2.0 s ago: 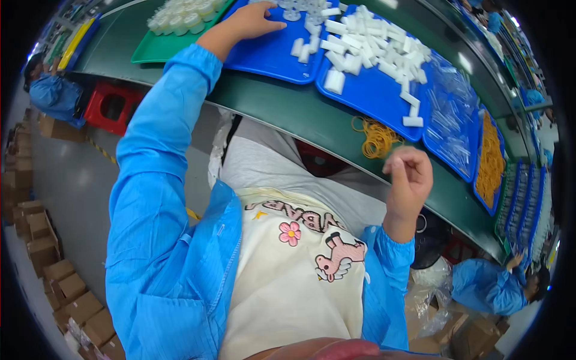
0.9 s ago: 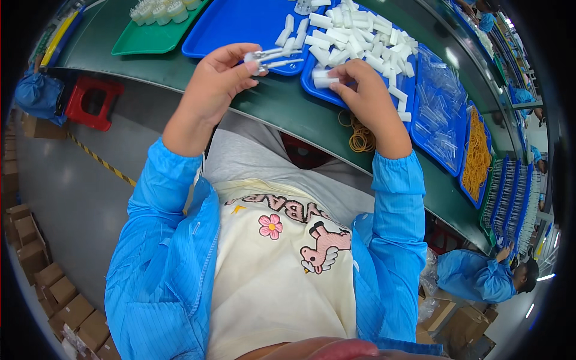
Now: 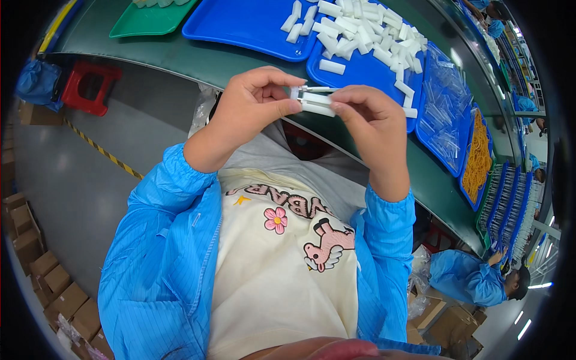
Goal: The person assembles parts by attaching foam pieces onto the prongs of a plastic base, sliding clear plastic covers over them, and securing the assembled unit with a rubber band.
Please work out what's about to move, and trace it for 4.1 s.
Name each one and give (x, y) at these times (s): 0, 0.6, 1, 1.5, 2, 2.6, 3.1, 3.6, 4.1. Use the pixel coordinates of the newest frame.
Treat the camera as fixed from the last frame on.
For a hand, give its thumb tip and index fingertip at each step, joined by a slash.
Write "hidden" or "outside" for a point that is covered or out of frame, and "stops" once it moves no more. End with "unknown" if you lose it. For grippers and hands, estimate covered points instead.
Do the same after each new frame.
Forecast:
plastic base with prongs: (308, 95) (279, 72) (284, 75) (302, 90) (296, 82) (305, 92) (315, 106) (310, 105) (301, 100)
white foam piece: (318, 106) (281, 81) (287, 85) (307, 102) (295, 94) (306, 102) (316, 117) (313, 118) hidden
white foam piece: (332, 67) (326, 75) (342, 72) (326, 93) (295, 86) (308, 95) hidden hidden hidden
white foam piece: (404, 88) (404, 88) (404, 88) (404, 88) (405, 88) (366, 94) (329, 107) (315, 101) (302, 96)
left hand: (295, 105)/(300, 83) (256, 78)/(261, 63) (270, 86)/(275, 63) (290, 101)/(295, 75) (274, 87)/(279, 72) (289, 102)/(298, 71) (296, 117)/(307, 92) (293, 116)/(302, 90) (278, 99)/(288, 85)
right hand: (339, 105)/(339, 97) (336, 79)/(336, 67) (350, 76)/(349, 65) (344, 96)/(343, 86) (407, 88)/(412, 77) (380, 101)/(377, 88) (348, 116)/(346, 107) (360, 105)/(360, 98) (411, 119)/(413, 109)

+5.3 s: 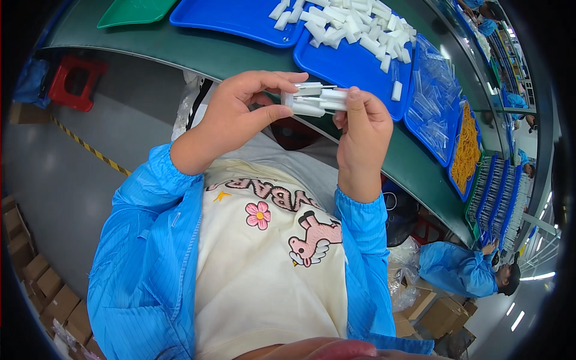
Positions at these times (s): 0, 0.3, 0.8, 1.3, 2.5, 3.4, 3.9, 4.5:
plastic base with prongs: (302, 99) (299, 99) (292, 92) (300, 94) (301, 117) (298, 110) (286, 103) (304, 117)
white foam piece: (334, 100) (305, 104) hidden hidden hidden hidden hidden hidden
white foam piece: (397, 91) (397, 91) (394, 88) (395, 91) (337, 121) hidden hidden hidden
clear plastic cover: hidden hidden hidden hidden hidden hidden (418, 97) (371, 119)
left hand: (283, 112)/(293, 91) (287, 114)/(297, 92) (273, 101)/(282, 72) (279, 95)/(286, 77) (280, 127)/(294, 101) (280, 121)/(291, 95) (264, 99)/(279, 82) (287, 126)/(302, 96)
right hand: (354, 90)/(342, 95) (314, 101)/(312, 100) (397, 91)/(400, 80) (394, 96)/(396, 89) (357, 109)/(346, 130) (390, 98)/(387, 95) (416, 102)/(423, 89) (379, 134)/(385, 121)

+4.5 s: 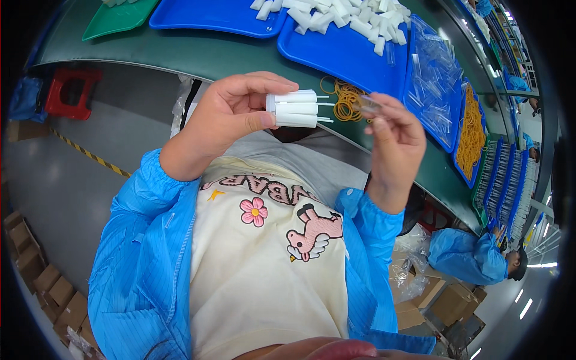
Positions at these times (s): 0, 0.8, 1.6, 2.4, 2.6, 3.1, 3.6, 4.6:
plastic base with prongs: (293, 109) (292, 119) (295, 119) (286, 127) (285, 130) (294, 120) (284, 127) (280, 123)
clear plastic cover: (367, 105) (332, 120) (334, 122) (321, 126) (325, 132) (329, 127) (319, 131) (317, 129)
left hand: (275, 120)/(290, 86) (274, 133)/(290, 101) (275, 141)/(286, 108) (271, 146)/(290, 118) (268, 151)/(288, 125) (280, 133)/(295, 104) (283, 129)/(281, 123) (279, 122)/(277, 120)
right hand: (377, 121)/(382, 107) (346, 130)/(347, 122) (346, 133)/(348, 124) (330, 136)/(335, 129) (328, 141)/(335, 128) (331, 142)/(341, 129) (323, 143)/(329, 129) (332, 138)/(334, 121)

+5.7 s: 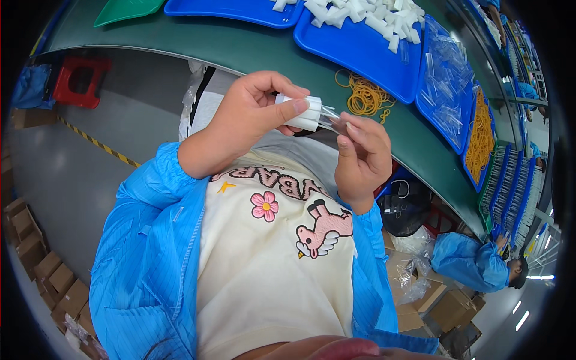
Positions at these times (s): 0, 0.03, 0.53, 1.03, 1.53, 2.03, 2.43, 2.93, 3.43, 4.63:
plastic base with prongs: (300, 112) (300, 112) (297, 115) (292, 114) (291, 112) (294, 111) (296, 119) (301, 120) (309, 113) (298, 90)
clear plastic cover: (334, 121) (334, 121) (331, 121) (326, 120) (326, 123) (329, 117) (328, 123) (331, 113) (324, 115) (307, 103)
left hand: (299, 104)/(299, 101) (300, 104)/(300, 101) (303, 108)/(309, 106) (301, 107)/(303, 109) (303, 116)/(300, 113) (278, 91)/(305, 99) (281, 115)/(300, 109) (292, 141)/(303, 109) (295, 148)/(304, 111) (276, 96)/(289, 75)
right hand: (335, 137)/(347, 128) (334, 137)/(347, 129) (335, 134)/(345, 130) (329, 135)/(339, 129) (324, 138)/(338, 136) (334, 132)/(345, 115) (326, 136)/(336, 120) (331, 121)/(350, 98) (302, 124)/(336, 98) (386, 98)/(391, 81)

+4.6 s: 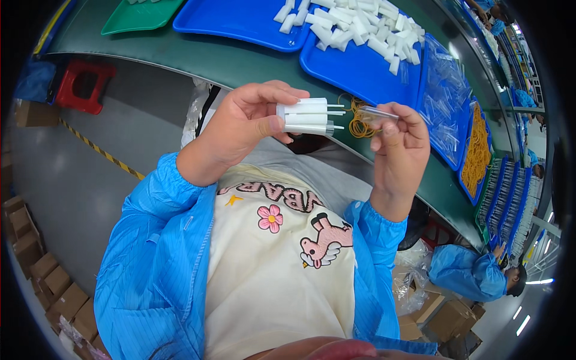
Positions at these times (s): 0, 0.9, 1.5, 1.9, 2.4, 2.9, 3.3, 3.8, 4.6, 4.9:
plastic base with prongs: (303, 117) (305, 127) (299, 132) (292, 134) (294, 133) (296, 135) (297, 136) (304, 134) (314, 144) (295, 109)
clear plastic cover: (378, 116) (349, 135) (339, 133) (331, 139) (328, 139) (329, 140) (332, 143) (340, 139) (326, 148) hidden
left hand: (283, 123)/(295, 102) (287, 140)/(295, 117) (284, 147)/(302, 125) (279, 147)/(295, 129) (282, 137)/(291, 131) (283, 137)/(289, 132) (284, 139)/(291, 133) (291, 139)/(302, 132) (300, 177)/(308, 144) (268, 125)/(280, 95)
right hand: (386, 124)/(391, 106) (353, 149)/(367, 130) (344, 147)/(359, 133) (334, 149)/(347, 132) (320, 154)/(335, 135) (329, 153)/(342, 137) (334, 155)/(348, 140) (343, 149)/(356, 132) (315, 156)/(339, 135) (387, 110)/(399, 91)

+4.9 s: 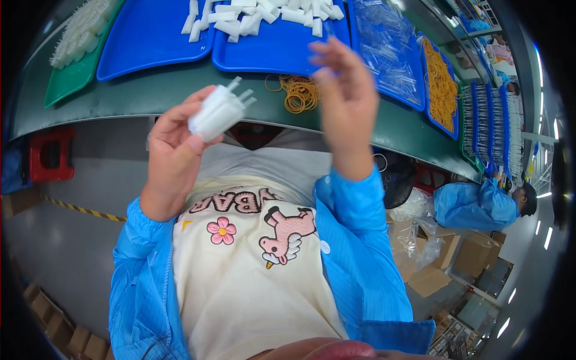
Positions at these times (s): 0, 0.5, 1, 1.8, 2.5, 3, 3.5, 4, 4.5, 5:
plastic base with prongs: (217, 112) (212, 107) (216, 118) (209, 121) (225, 130) (228, 133) (227, 140) (222, 141) (228, 136) (232, 136)
clear plastic cover: hidden hidden (384, 66) (373, 56) (287, 115) (278, 123) (270, 127) (260, 132) (261, 124) (245, 134)
left hand: (197, 136)/(199, 104) (189, 120)/(198, 87) (199, 128)/(209, 97) (189, 133)/(196, 108) (208, 144)/(211, 123) (214, 149)/(216, 128) (218, 155)/(230, 129) (215, 154)/(226, 135) (222, 156)/(228, 129) (227, 173)/(222, 144)
right hand: (314, 74)/(322, 51) (381, 65)/(387, 56) (374, 67)/(381, 58) (383, 58)/(379, 51) (297, 123)/(296, 106) (286, 134)/(290, 112) (280, 140)/(286, 122) (269, 147)/(271, 128) (267, 131)/(276, 106) (240, 150)/(255, 123)

